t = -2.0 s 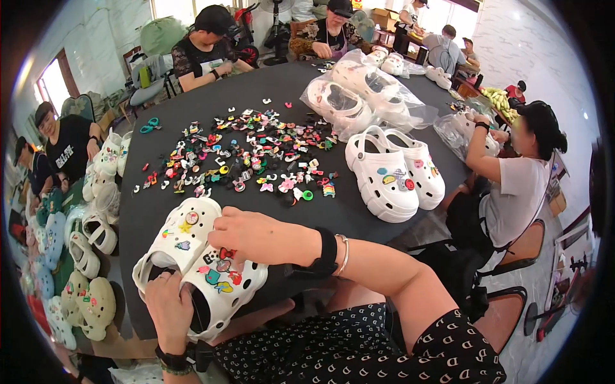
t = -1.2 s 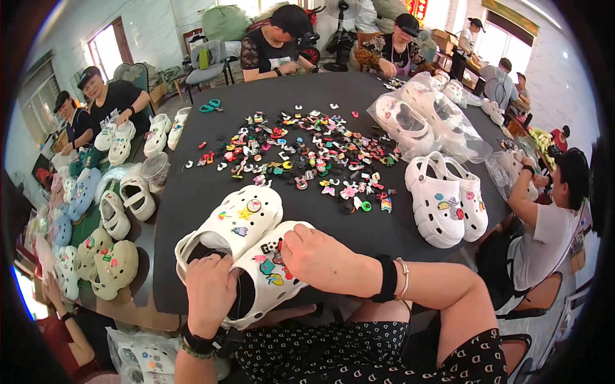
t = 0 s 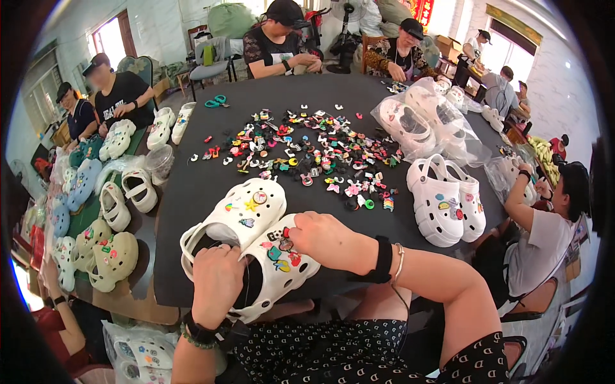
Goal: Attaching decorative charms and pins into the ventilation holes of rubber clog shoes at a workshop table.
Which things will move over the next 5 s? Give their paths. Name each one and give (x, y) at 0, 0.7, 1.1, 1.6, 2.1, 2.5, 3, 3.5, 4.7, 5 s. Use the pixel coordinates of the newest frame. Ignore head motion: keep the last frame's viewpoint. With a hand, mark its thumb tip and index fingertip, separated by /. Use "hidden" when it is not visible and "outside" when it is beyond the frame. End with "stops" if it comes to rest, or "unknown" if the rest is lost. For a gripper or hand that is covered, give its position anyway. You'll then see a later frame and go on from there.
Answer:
red bow charm: (287, 232) (270, 236) (291, 235) (295, 237) (296, 237) (297, 237) (290, 235) (289, 236) (291, 249) (288, 238)
left hand: (246, 264)/(239, 255) (244, 262)/(236, 259) (246, 262)/(238, 257) (245, 262)/(238, 257) (243, 263)/(240, 256) (245, 260)/(233, 250) (244, 283)/(247, 257) (282, 247)/(288, 237) (290, 282)/(293, 253) (287, 275)/(290, 253)
right hand: (303, 245)/(302, 239) (294, 249)/(292, 244) (302, 234)/(299, 231) (298, 241)/(295, 235) (306, 245)/(304, 241) (305, 250)/(295, 223) (299, 252)/(291, 229) (298, 259)/(288, 230) (297, 250)/(294, 247) (295, 234)/(295, 234)

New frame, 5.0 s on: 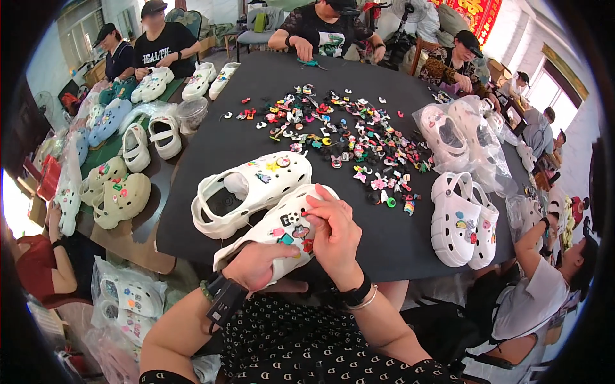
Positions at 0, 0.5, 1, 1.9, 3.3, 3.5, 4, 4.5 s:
white clog with letter and cartoon charms: (283, 235) (291, 238) (272, 243) (275, 252) (267, 244) (265, 246) (263, 246) (261, 248)
red bow charm: (306, 214) (352, 186) (353, 143) (331, 107) (362, 231) (371, 237) (391, 253) (392, 261)
left hand: (295, 251)/(303, 230) (288, 228)/(296, 225) (271, 230)/(283, 229) (272, 251)/(279, 253) (258, 237)/(261, 225) (255, 237)/(260, 223) (251, 239)/(259, 228) (249, 239)/(253, 228)
right hand: (313, 212)/(313, 212) (364, 181)/(354, 182) (360, 137)/(357, 138) (331, 106)/(333, 105) (372, 241)/(361, 221) (373, 250)/(369, 228) (392, 263)/(389, 246) (400, 275)/(396, 247)

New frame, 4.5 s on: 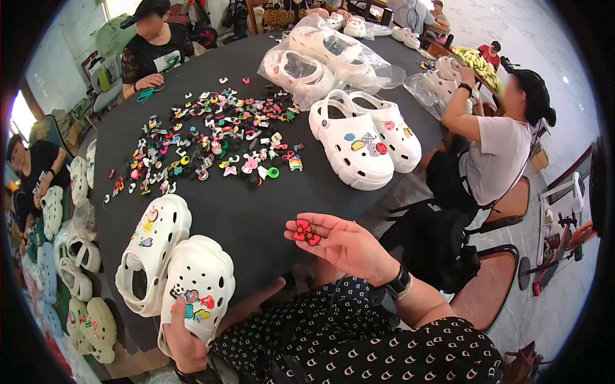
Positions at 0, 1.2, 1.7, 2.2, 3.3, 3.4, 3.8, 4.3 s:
white clog with letter and cartoon charms: (195, 298) (187, 284) (186, 279) (194, 294) (198, 294) (196, 296) (199, 297) (201, 299)
red bow charm: (306, 232) (421, 211) hidden hidden hidden hidden hidden hidden
left hand: (178, 299)/(178, 285) (171, 311)/(169, 295) (173, 294)/(181, 289) (194, 309)/(182, 297) (192, 304)/(190, 283) (187, 306)/(186, 280) (194, 305)/(191, 283) (193, 305)/(195, 284)
right hand: (322, 240)/(299, 216) (424, 217)/(420, 210) (458, 250)/(457, 249) (447, 258)/(447, 256) (228, 276)/(218, 233) (223, 279)/(212, 237) (224, 282)/(216, 237) (224, 282)/(220, 239)

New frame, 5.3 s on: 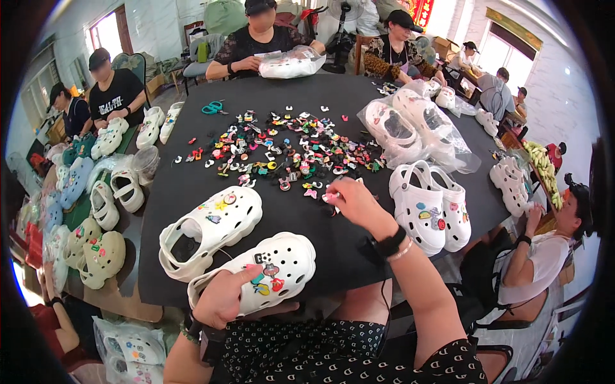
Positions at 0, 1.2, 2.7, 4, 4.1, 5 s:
white clog with letter and cartoon charms: (264, 274) (263, 277) (257, 282) (250, 290) (250, 290) (257, 283)
small white and black charm: (328, 198) (312, 226) hidden hidden hidden hidden
left hand: (259, 269)/(274, 267) (262, 274)/(273, 265) (265, 285)/(269, 266) (275, 292)/(275, 270) stops
right hand: (332, 201)/(331, 193) (319, 219)/(314, 220) (291, 267)/(266, 236) (291, 276)/(255, 246) (291, 276)/(255, 246) (286, 287)/(271, 242)

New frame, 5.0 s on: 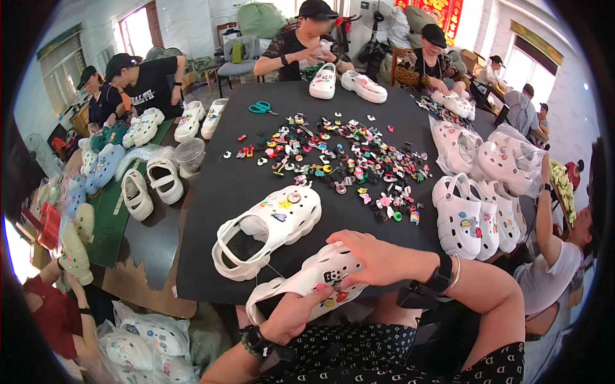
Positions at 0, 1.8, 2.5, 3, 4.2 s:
white clog with letter and cartoon charms: (315, 281) (321, 280) (329, 276) (324, 273) (137, 202)
white clog with yellow star charm: (271, 224) (271, 224) (271, 224) (274, 222) (106, 204)
left hand: (332, 289)/(331, 267) (318, 290)/(318, 270) (279, 284)/(285, 276) (263, 278)/(248, 241) (118, 229)/(113, 229)
right hand: (345, 285)/(332, 242) (343, 278)/(332, 252) (339, 262)/(337, 235) (359, 256)/(366, 235) (363, 254)/(364, 251)

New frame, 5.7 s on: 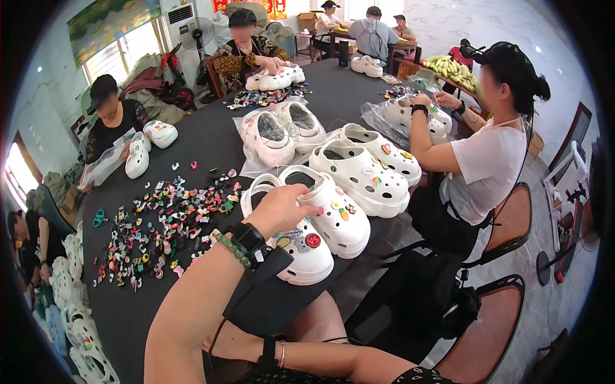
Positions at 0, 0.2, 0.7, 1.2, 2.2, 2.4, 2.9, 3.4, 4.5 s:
white clog with round red charm: (293, 240) (290, 240) (182, 288) (138, 348) (149, 351) (148, 350) (149, 354) (158, 343) (155, 362)
white clog with pink lollipop charm: (332, 211) (328, 210) (187, 242) (111, 313) (120, 318) (122, 316) (116, 320) (113, 326) (112, 333)
left hand: (321, 212)/(308, 196) (313, 217)/(301, 204) (177, 257)/(162, 246) (111, 326)/(104, 326) (120, 332)/(121, 325) (121, 330)/(120, 325) (123, 340)/(118, 331) (129, 326)/(120, 317) (144, 363)/(129, 348)
right hand: (206, 339)/(200, 337) (205, 330)/(196, 328) (203, 337)/(196, 326) (207, 330)/(202, 325) (209, 329)/(202, 324) (208, 330)/(201, 324) (208, 316)/(202, 308) (192, 251)/(194, 240) (143, 362)/(140, 360)

